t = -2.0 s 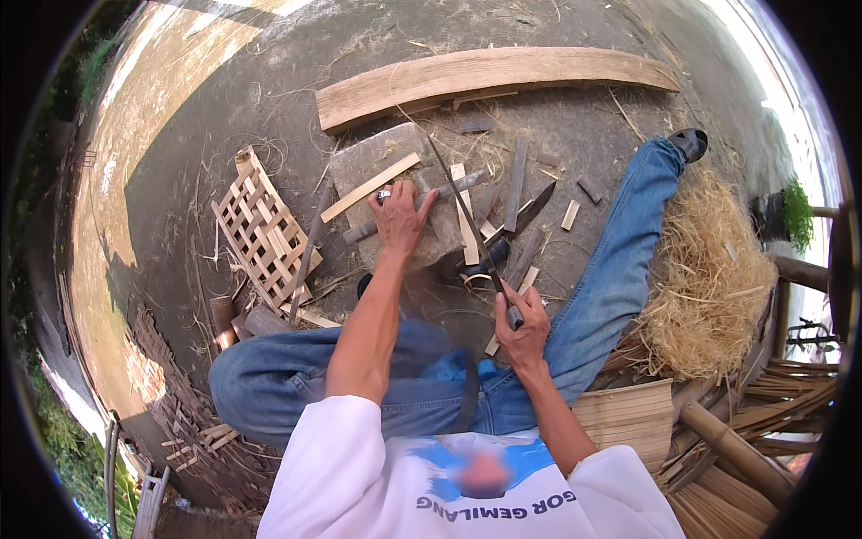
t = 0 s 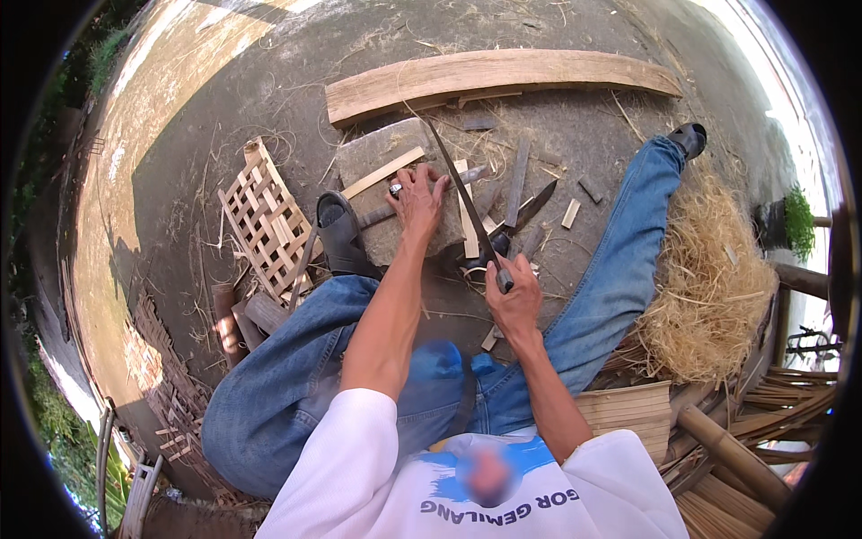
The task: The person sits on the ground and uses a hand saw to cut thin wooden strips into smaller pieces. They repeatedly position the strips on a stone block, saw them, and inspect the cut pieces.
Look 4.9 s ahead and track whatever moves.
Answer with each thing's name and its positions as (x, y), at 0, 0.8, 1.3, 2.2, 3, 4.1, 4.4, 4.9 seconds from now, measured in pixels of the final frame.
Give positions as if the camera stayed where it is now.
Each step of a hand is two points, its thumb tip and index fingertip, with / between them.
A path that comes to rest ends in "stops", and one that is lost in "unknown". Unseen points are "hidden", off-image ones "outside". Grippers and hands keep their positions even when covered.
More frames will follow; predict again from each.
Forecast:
hand saw: (473, 216) (467, 207) (478, 245) (467, 212) (467, 201) (466, 229) (534, 229) (640, 200)
bamboo strip with one dark and one pale face: (418, 198) (418, 196) (416, 201) (419, 194) (422, 194) (415, 195) (403, 203) (445, 187)
left hand: (445, 180)/(431, 177) (443, 178)/(431, 176) (440, 181)/(429, 179) (446, 178)/(435, 176) (445, 177)/(435, 175) (440, 179)/(430, 179) (448, 187)/(432, 178) (501, 165)/(480, 150)
right hand: (493, 268)/(496, 254) (488, 257)/(489, 242) (497, 293)/(499, 277) (487, 261)/(490, 246) (481, 248)/(483, 235) (485, 280)/(486, 270) (544, 282)/(550, 274) (645, 234)/(638, 232)

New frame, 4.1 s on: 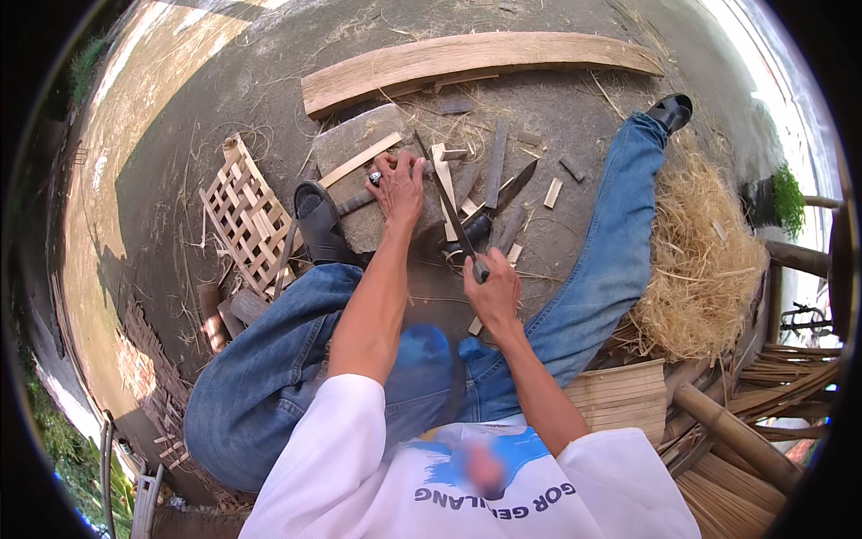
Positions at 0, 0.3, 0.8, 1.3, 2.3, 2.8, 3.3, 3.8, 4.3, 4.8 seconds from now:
hand saw: (451, 212) (519, 208) (625, 177) (622, 169) (619, 182) (612, 182) (604, 188) (601, 192) (583, 192) (571, 192)
bamboo strip with one dark and one pale face: (400, 181) (388, 189) (430, 171) (442, 163) (442, 163) (442, 163) (442, 163) (442, 163) (446, 167) (480, 200)
black-handled knife: (498, 202) (498, 202) (498, 202) (498, 202) (498, 202) (513, 217) (503, 211) stops
bamboo strip with a brown and a pale face: (510, 229) (510, 229) (510, 229) (507, 243) (535, 208) stops
dark grey bamboo strip: (466, 182) (466, 182) (466, 182) (466, 182) (466, 182) (466, 182) (468, 186) (472, 189) (500, 199) (500, 199)
left hand: (425, 163)/(414, 164) (433, 170)/(417, 162) (486, 147)/(464, 133) (505, 315)/(478, 300) (504, 237)/(485, 213) (496, 238)/(480, 231) (475, 236)/(468, 235) (489, 230)/(482, 230) (447, 181)/(441, 171) (425, 113)/(411, 114)
right hand: (472, 262)/(473, 252) (532, 262)/(538, 254) (634, 212)/(627, 210) (633, 200)/(627, 199) (633, 214)/(626, 215) (624, 212)/(617, 213) (614, 218)/(609, 218) (615, 220)/(607, 224) (595, 215)/(589, 227) (584, 216)/(583, 227)

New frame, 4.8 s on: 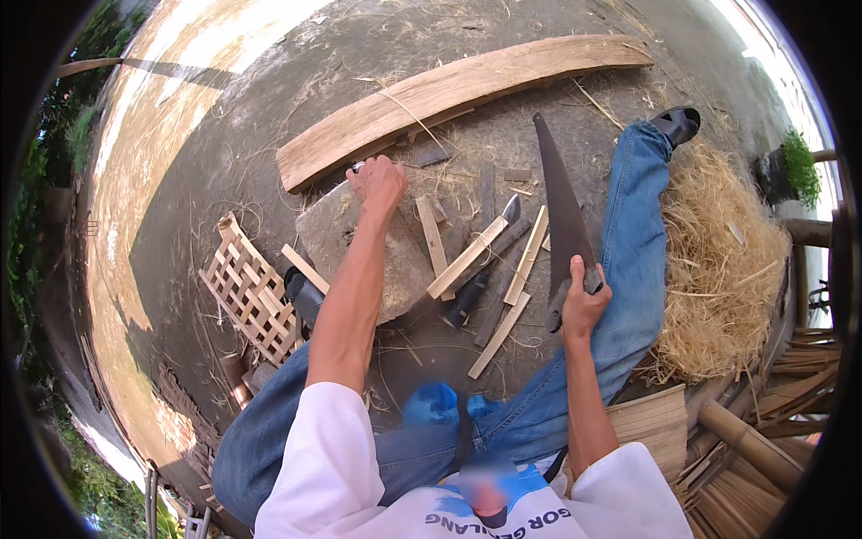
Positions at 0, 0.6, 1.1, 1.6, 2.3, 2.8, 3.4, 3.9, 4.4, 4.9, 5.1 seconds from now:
hand saw: (566, 225) (565, 225) (564, 227) (509, 213) (509, 227) stops
bamboo strip with one dark and one pale face: (467, 257) (467, 257) (467, 257) (467, 257) (467, 257) (467, 257) (467, 257) (467, 257) (471, 251) (475, 242) (463, 236)
long bamboo strip with a dark grey face: hidden hidden hidden hidden (442, 135) (538, 177) (563, 195) (457, 190) (400, 195) (415, 207) (405, 213)
long wide wooden plank: (458, 84) (458, 84) (458, 84) (447, 85) (441, 99) (455, 97) (462, 93) stops
left hand: (399, 169)/(386, 171) (378, 169)/(350, 166) (360, 152)/(345, 163) (306, 153)/(297, 178) (295, 164)/(295, 181) (298, 174)/(298, 189) (521, 246)/(513, 188) (429, 206)/(447, 236) (388, 237)/(376, 222) (400, 233)/(402, 229) (394, 232)/(398, 222)
right hand: (579, 258)/(581, 264) (581, 257)/(578, 266) (574, 262)/(577, 266) (498, 213)/(507, 204) (473, 118)/(480, 120) (601, 169)/(608, 167) (644, 146)/(638, 147) (537, 213)/(526, 219) (448, 271)/(468, 275) (474, 261)/(472, 271) (461, 254)/(456, 262)

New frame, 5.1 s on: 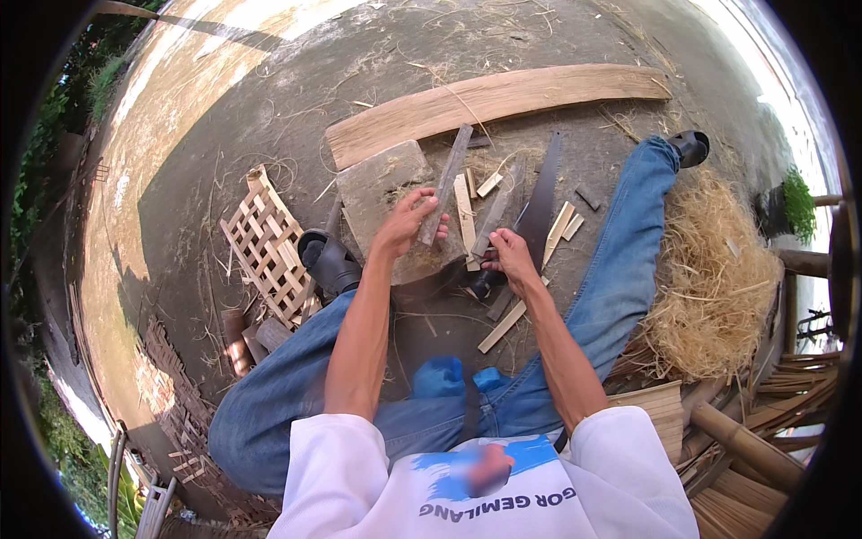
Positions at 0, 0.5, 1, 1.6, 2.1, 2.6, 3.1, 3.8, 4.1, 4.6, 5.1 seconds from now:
bamboo strip with one dark and one pale face: (496, 213) (499, 182) (508, 179) (513, 193) (540, 214) (543, 198) stops
long bamboo strip with a dark grey face: (446, 185) (466, 176) (498, 187) (508, 201) (503, 202) (532, 204) (534, 205) stops
left hand: (435, 199)/(437, 193) (461, 207)/(458, 198) (494, 224)/(493, 203) (491, 232)/(497, 210) (494, 235)/(495, 216) (518, 243)/(522, 221) stops
right hand: (490, 232)/(484, 239) (500, 219)/(490, 215) (508, 211)/(503, 199) (550, 206)/(552, 196) (535, 210)/(549, 194) (539, 198)/(554, 181) (540, 199)/(555, 181) (545, 198)/(560, 179) (543, 199)/(558, 181) (541, 201)/(558, 183) (535, 211)/(555, 190)

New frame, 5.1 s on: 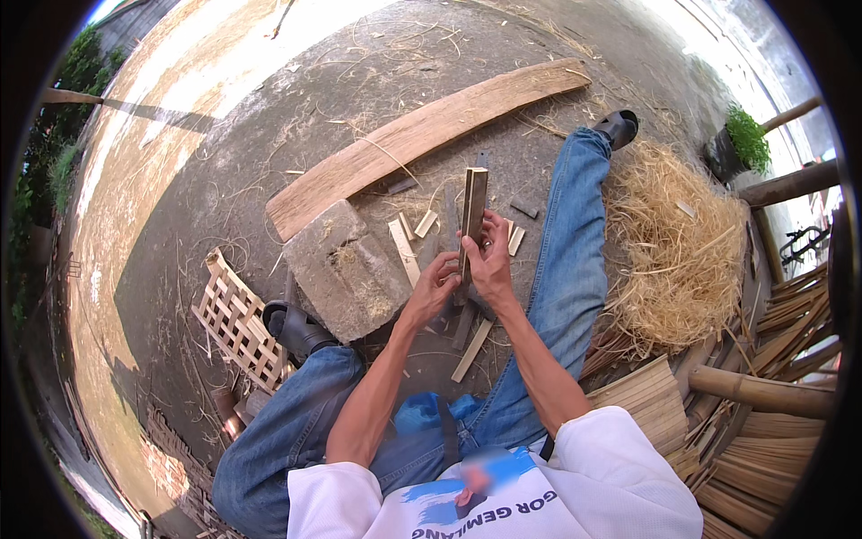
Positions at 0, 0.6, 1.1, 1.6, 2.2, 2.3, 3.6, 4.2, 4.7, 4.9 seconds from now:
hand saw: (474, 296) (474, 296) (474, 296) (474, 296) (474, 296) (474, 296) (474, 296) (474, 296) (453, 254) (467, 249)
bamboo strip with one dark and one pale face: (474, 224) (478, 223) (468, 229) (476, 239) (402, 219) (399, 220) (354, 272) (355, 271) (360, 267) (363, 262)
long bamboo strip with a dark grey face: (469, 229) (472, 228) (462, 232) (470, 239) (402, 217) (399, 217) (353, 270) (355, 269) (361, 264) (364, 260)
left hand: (463, 277)/(462, 256) (475, 279)/(471, 263) (468, 274)/(468, 266) (470, 278)/(470, 271) (436, 239)/(442, 239) (432, 238)/(439, 237) (393, 260)/(379, 243) (391, 258)/(380, 241) stops
right hand: (465, 239)/(482, 213) (466, 235)/(480, 213) (492, 196)/(469, 189) (494, 194)/(469, 206) (473, 227)/(469, 229) (467, 234)/(466, 238) (389, 248)/(397, 249) (387, 249)/(398, 243) (473, 301)/(475, 270) (476, 301)/(473, 263)

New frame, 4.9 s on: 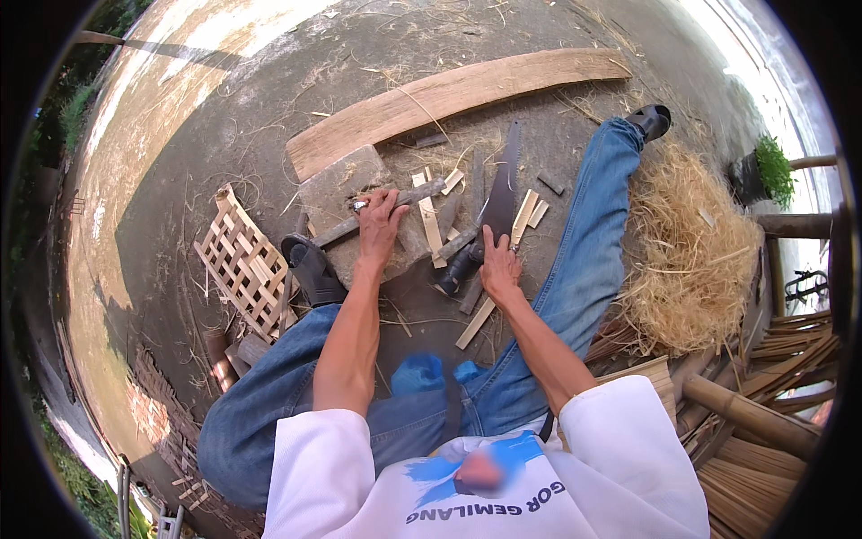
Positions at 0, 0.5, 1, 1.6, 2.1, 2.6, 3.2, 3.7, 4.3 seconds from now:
hand saw: (500, 206) (486, 208) (429, 249) (423, 255) (412, 224) (415, 253) (408, 231) (413, 253) (407, 231)
right hand: (486, 269)/(489, 230) (498, 249)/(501, 242) (463, 297)/(461, 276) (450, 295)/(446, 269) (440, 268)/(439, 240) (452, 304)/(452, 277) (446, 279)/(444, 252) (453, 296)/(451, 269) (446, 282)/(443, 256)

